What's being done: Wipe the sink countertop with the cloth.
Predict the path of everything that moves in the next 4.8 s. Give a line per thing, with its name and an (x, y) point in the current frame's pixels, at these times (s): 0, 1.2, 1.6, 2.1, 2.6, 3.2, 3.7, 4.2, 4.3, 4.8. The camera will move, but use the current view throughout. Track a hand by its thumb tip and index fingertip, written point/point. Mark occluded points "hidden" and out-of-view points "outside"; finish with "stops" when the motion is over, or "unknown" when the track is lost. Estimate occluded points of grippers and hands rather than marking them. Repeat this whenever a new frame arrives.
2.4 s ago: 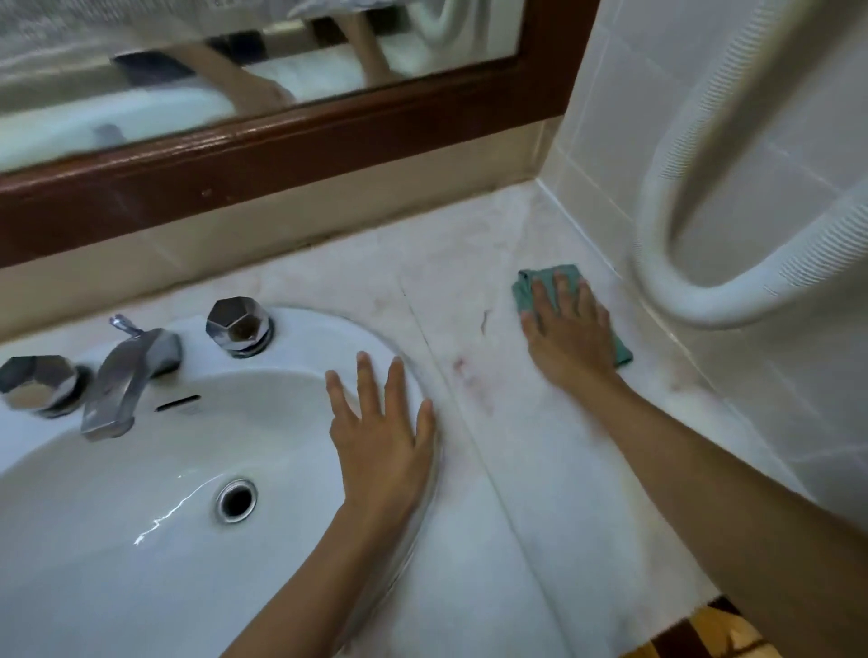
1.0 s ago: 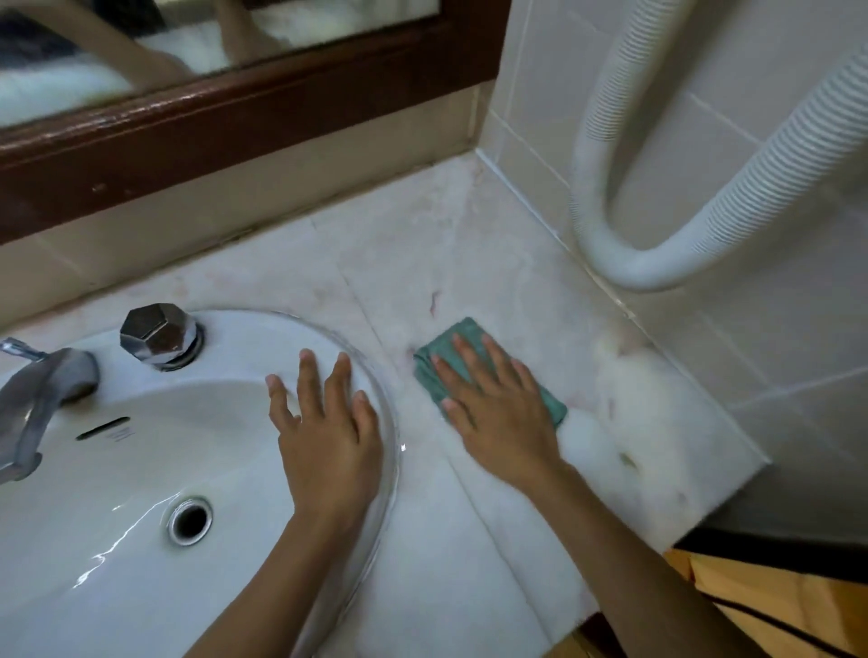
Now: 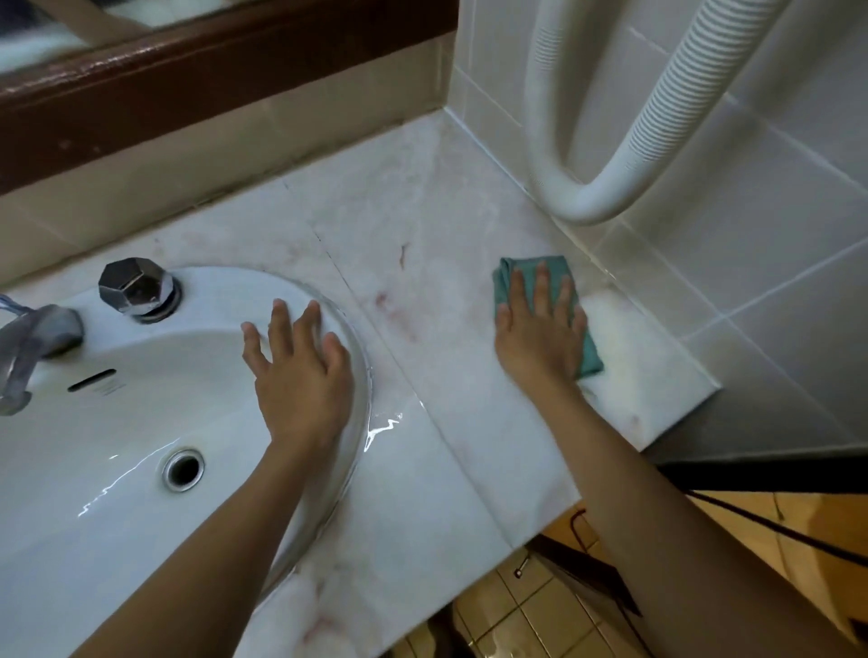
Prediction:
green cleaning cloth: (545, 315) (375, 582) outside outside outside outside outside outside outside outside
left hand: (327, 336)/(312, 307) outside outside outside outside outside outside outside outside outside
right hand: (506, 303)/(521, 270) (316, 592)/(339, 517) outside outside outside outside outside outside outside outside

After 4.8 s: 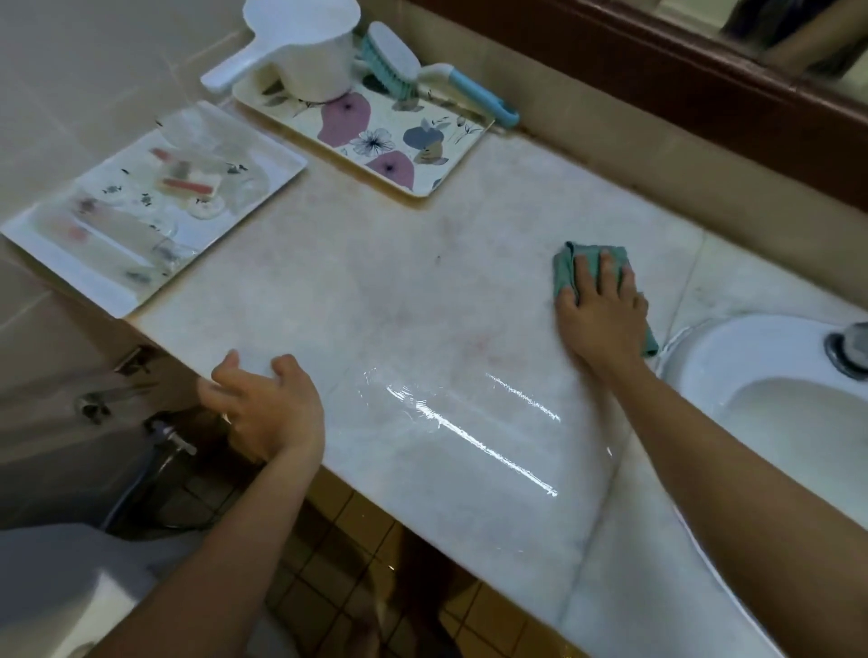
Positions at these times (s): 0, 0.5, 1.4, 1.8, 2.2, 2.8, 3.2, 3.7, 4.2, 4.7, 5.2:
green cleaning cloth: (601, 298) (567, 513) (564, 312) (736, 252) (714, 267) (588, 415) (660, 592) outside outside outside outside
left hand: (281, 359)/(232, 358) (300, 367)/(261, 354) (433, 347)/(424, 315) (434, 347)/(424, 318) (430, 347)/(422, 315) (433, 351)/(426, 322) (489, 437)/(509, 413) outside outside outside outside
right hand: (568, 289)/(582, 259) (539, 548)/(517, 488) (541, 322)/(532, 284) (768, 242)/(763, 218) (675, 249)/(700, 236) (542, 410)/(552, 365) (630, 588)/(607, 540) outside outside outside outside

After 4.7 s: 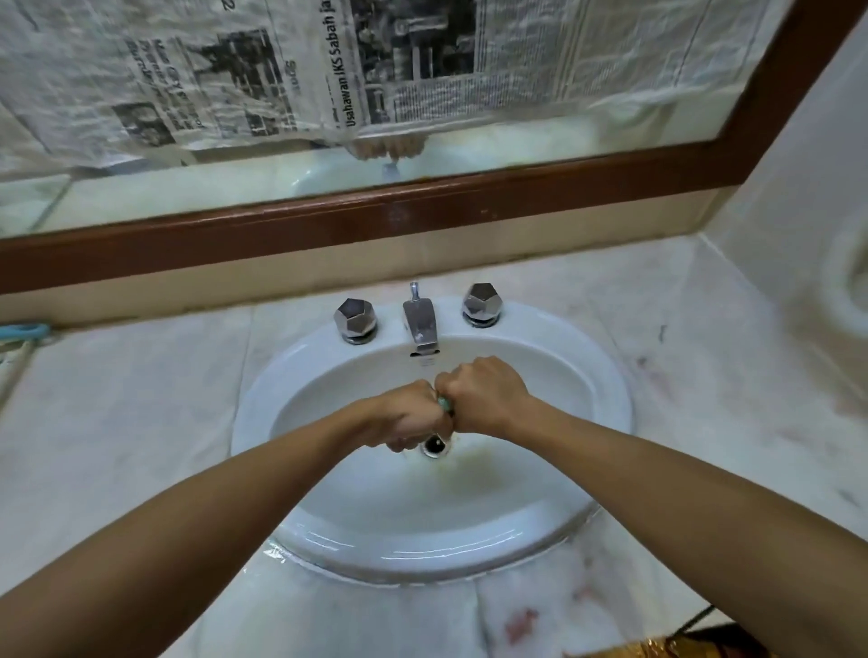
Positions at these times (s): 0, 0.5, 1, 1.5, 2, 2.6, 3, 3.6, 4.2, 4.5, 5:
green cleaning cloth: (445, 406) (486, 466) (761, 502) (760, 439) (677, 288) (753, 434) (701, 374) (824, 468) (821, 458) (689, 406) (650, 564)
left hand: (440, 437)/(431, 432) (435, 459)/(455, 417) (560, 502)/(555, 443) (631, 407)/(603, 369) (633, 401)/(598, 378) (624, 397)/(596, 375) (624, 396)/(598, 377) (630, 397)/(603, 381) (625, 397)/(603, 372) (607, 406)/(607, 381) (379, 646)/(380, 605)
right hand: (445, 410)/(448, 390) (459, 481)/(464, 478) (771, 518)/(751, 495) (730, 414)/(734, 390) (650, 277)/(669, 262) (719, 420)/(720, 395) (672, 357)/(694, 334) (784, 435)/(828, 418) (788, 426)/(828, 409) (654, 393)/(666, 361) (603, 539)/(637, 494)

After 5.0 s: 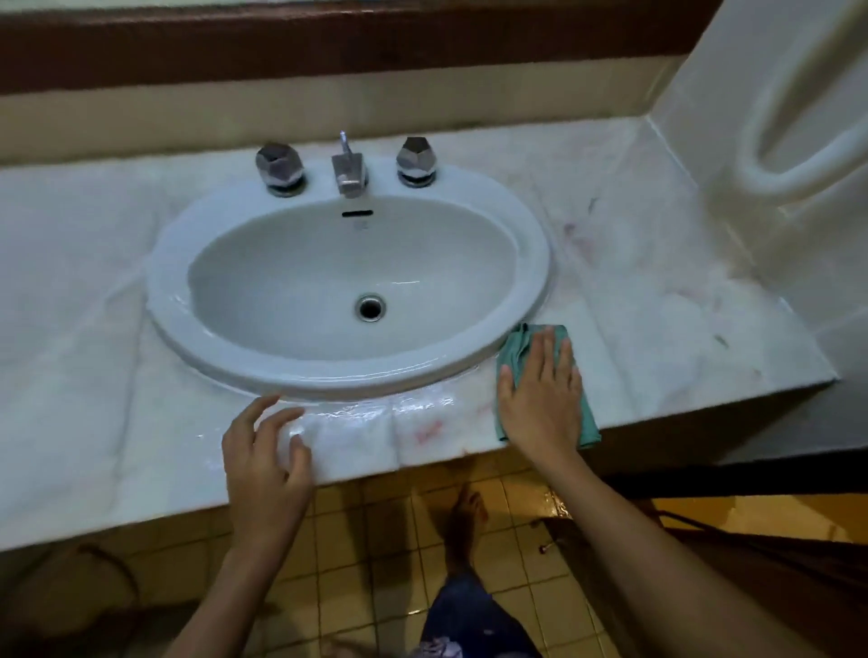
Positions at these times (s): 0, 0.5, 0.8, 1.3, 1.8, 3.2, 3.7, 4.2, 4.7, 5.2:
green cleaning cloth: (545, 384) (319, 468) (177, 430) (100, 229) outside outside (79, 325) (183, 438) (322, 357) (392, 280)
left hand: (296, 440)/(299, 412) outside outside outside outside outside outside outside (264, 390)/(294, 297) (338, 259)/(337, 246)
right hand: (507, 364)/(543, 330) (275, 444)/(332, 406) (118, 441)/(150, 386) (53, 233)/(79, 201) outside outside (24, 336)/(54, 290) (158, 428)/(153, 386) (294, 315)/(254, 293) (345, 290)/(352, 285)

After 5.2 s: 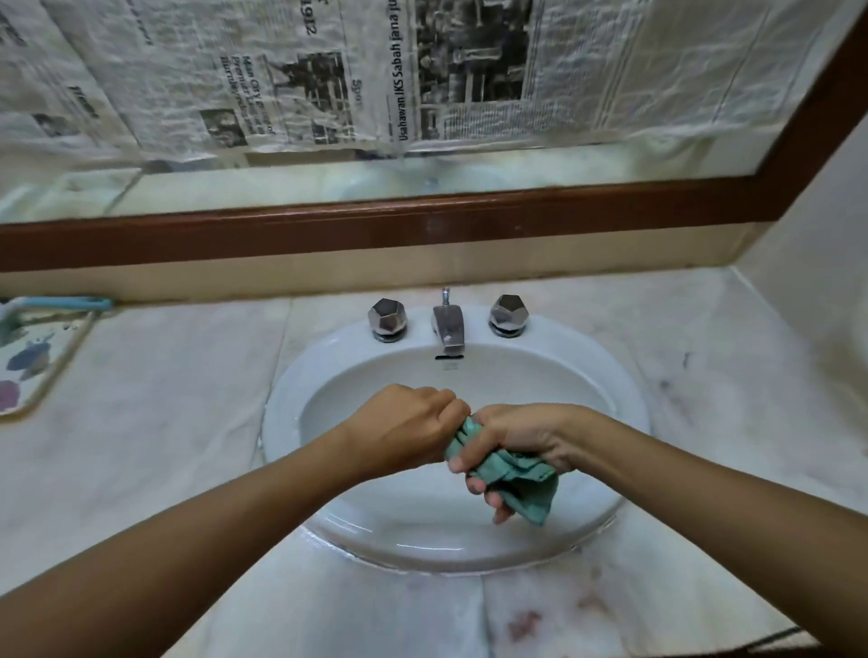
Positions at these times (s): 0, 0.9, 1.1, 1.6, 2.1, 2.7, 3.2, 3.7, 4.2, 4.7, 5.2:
green cleaning cloth: (499, 464) (441, 407) (449, 424) (550, 503) (775, 519) (779, 395) (669, 385) (825, 481) (638, 593) (321, 645) (236, 453)
left hand: (445, 432)/(443, 418) (450, 447)/(429, 431) (459, 445)/(440, 452) (487, 467)/(525, 432) (584, 487)/(589, 470) (638, 450)/(625, 421) (643, 445)/(625, 422) (634, 449)/(634, 423) (379, 573)/(388, 539) outside/(11, 650) outside
right hand: (456, 477)/(464, 473) (470, 428)/(465, 407) (459, 439)/(465, 432) (549, 496)/(525, 492) (728, 521)/(769, 494) (761, 371)/(791, 361) (639, 365)/(640, 344) (798, 439)/(825, 425) (601, 547)/(636, 522) (274, 621)/(331, 568) (187, 451)/(223, 412)

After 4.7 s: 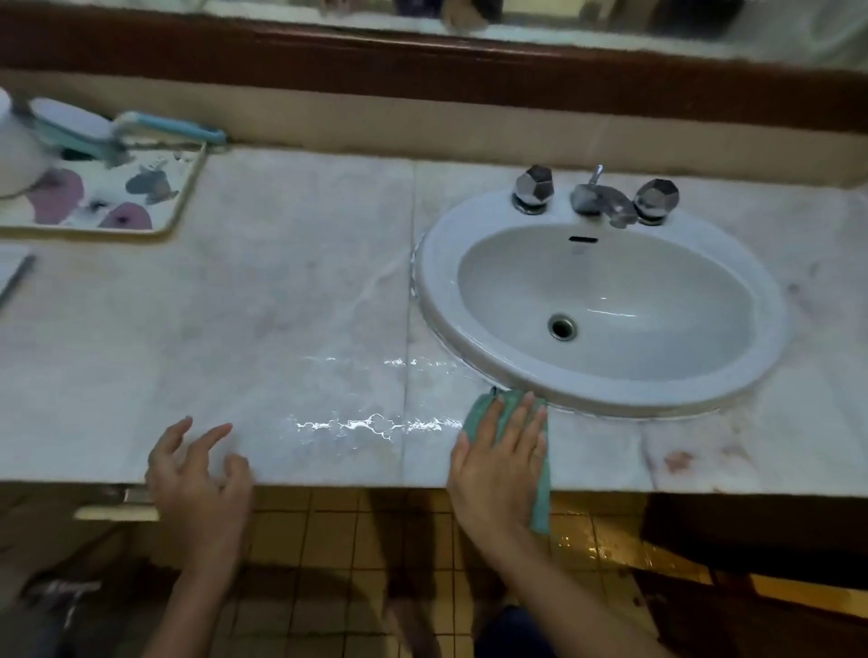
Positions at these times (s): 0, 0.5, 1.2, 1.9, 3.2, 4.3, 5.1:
green cleaning cloth: (507, 457) (394, 299) (330, 321) (271, 329) (438, 397) (239, 236) (181, 408)
left hand: (232, 461)/(231, 432) (111, 425)/(107, 405) (107, 418)/(107, 407) (87, 440)/(59, 420) (84, 439)/(53, 418) (99, 395)/(85, 369) (26, 401)/(22, 359)
right hand: (466, 434)/(504, 403) (349, 290)/(375, 260) (298, 346)/(283, 317) (260, 360)/(223, 337) (407, 405)/(397, 358) (203, 237)/(212, 206) (136, 442)/(101, 408)

